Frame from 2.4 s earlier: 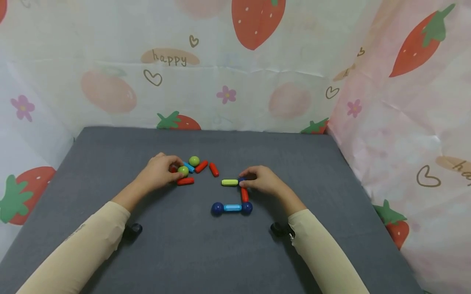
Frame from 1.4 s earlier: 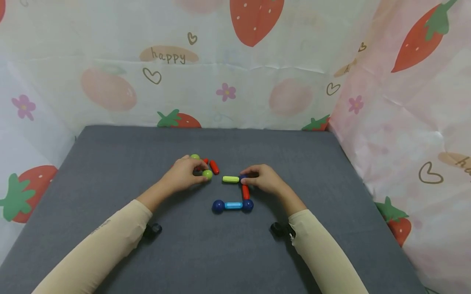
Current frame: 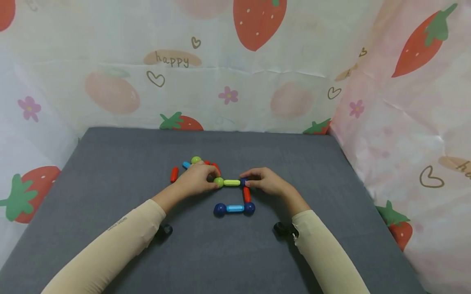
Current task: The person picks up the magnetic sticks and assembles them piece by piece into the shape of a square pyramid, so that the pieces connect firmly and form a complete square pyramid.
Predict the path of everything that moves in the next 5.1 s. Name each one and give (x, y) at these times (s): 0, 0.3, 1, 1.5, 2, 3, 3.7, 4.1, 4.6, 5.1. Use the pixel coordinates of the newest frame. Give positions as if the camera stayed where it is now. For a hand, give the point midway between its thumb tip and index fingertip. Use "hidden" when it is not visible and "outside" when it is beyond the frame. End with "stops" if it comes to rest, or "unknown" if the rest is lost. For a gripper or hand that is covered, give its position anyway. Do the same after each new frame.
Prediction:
red magnetic stick: (188, 181) (188, 181) (188, 181) (188, 181) (191, 178) (209, 189) (212, 187) (214, 187) (217, 193) (217, 193)
left hand: (218, 181) (214, 178) (189, 177) (190, 180) (193, 178) (207, 188) (210, 186) (211, 186) (215, 190) (215, 190)

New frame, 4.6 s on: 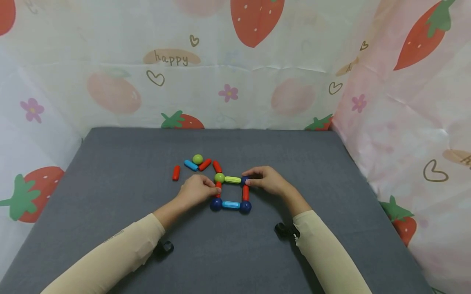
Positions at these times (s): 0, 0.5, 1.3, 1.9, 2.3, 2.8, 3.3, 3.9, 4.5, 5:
magnetic stick and ball frame: (233, 193) (232, 193) (219, 196) (212, 198) stops
green magnetic ball: (219, 178) (218, 179) (204, 182) (197, 185) stops
red magnetic stick: (219, 190) (218, 191) (204, 195) (197, 198) stops
left hand: (217, 188) (216, 188) (203, 192) (197, 195) (197, 196) (196, 196) (187, 182) (179, 167) stops
right hand: (240, 177) (240, 177) (227, 178) (221, 180) stops

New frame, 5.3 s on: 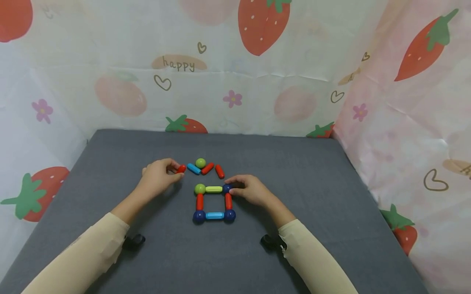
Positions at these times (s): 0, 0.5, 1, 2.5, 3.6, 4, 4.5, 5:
green magnetic ball: (200, 189) (200, 189) (200, 189) (200, 191) (197, 199) (198, 204) stops
red magnetic stick: (200, 202) (200, 202) (200, 202) (200, 202) (204, 210) (208, 214) stops
red magnetic stick: (181, 169) (186, 179) (197, 196) (202, 208) (214, 212) (219, 215) (222, 212) (223, 213)
left hand: (183, 171) (189, 180) (199, 194) (197, 187) (199, 197) (199, 202) (200, 202) (193, 175)
right hand: (225, 184) (225, 184) (225, 184) (225, 184) (233, 193) stops

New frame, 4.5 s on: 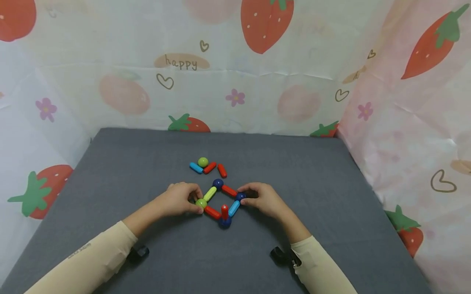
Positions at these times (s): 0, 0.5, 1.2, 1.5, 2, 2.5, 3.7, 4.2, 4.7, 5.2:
light blue magnetic stick: (196, 167) (196, 167) (197, 169) (196, 171) (194, 174) (194, 174) (201, 179) (202, 195) (204, 197) (205, 199)
red magnetic stick: (210, 167) (210, 167) (210, 167) (210, 167) (208, 170) (209, 173) (207, 178) stops
left hand: (202, 201) (195, 175) (196, 167) (197, 170) (196, 173) (196, 172) (201, 180) (202, 192) (204, 195) (203, 202)

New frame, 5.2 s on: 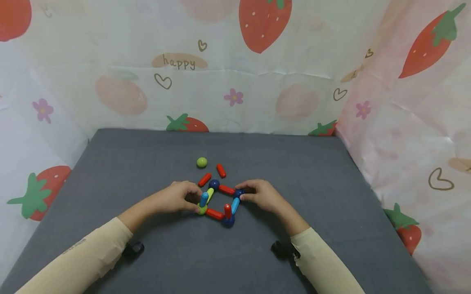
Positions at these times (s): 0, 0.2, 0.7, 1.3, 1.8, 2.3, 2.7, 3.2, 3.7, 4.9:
magnetic stick and ball frame: (222, 203) (222, 201) (224, 201) (223, 200) (227, 200) (231, 198) stops
green magnetic ball: (202, 209) (204, 211) (209, 215) (210, 216) (221, 219) (231, 218) stops
red magnetic stick: (215, 215) (218, 213) (224, 214) (225, 213) (235, 211) (241, 207) stops
red magnetic stick: (228, 211) (232, 209) (238, 206) (239, 203) (246, 198) (250, 193) stops
light blue magnetic stick: (204, 199) (207, 201) (211, 205) (212, 206) (222, 208) (231, 207) stops
red magnetic stick: (205, 180) (205, 180) (205, 180) (205, 180) (205, 180) (205, 180) (205, 180) (206, 179) (207, 178) (206, 170)
left hand: (202, 202) (205, 205) (204, 192) (209, 185) (210, 190) (212, 194) (208, 183) (208, 176) (208, 179) (207, 172)
right hand: (234, 189) (234, 186) (232, 182) (232, 180) (244, 187) (246, 194) stops

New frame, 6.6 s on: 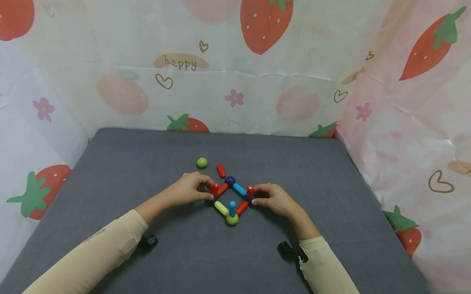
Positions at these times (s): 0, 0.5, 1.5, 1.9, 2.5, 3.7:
green magnetic ball: (232, 219) (235, 220) (241, 211) (244, 211) (246, 209) (247, 210)
red magnetic stick: (242, 208) (243, 207) (241, 195) stops
red magnetic stick: (250, 192) (250, 191) (241, 180) stops
light blue magnetic stick: (233, 208) (235, 210) (240, 202) (243, 202) stops
red magnetic stick: (215, 189) (214, 194) (213, 199) (215, 200) stops
left hand: (214, 190) (213, 198) (213, 202) (214, 204) (214, 205) (221, 170)
right hand: (247, 193) (246, 192) (241, 182) (241, 203) stops

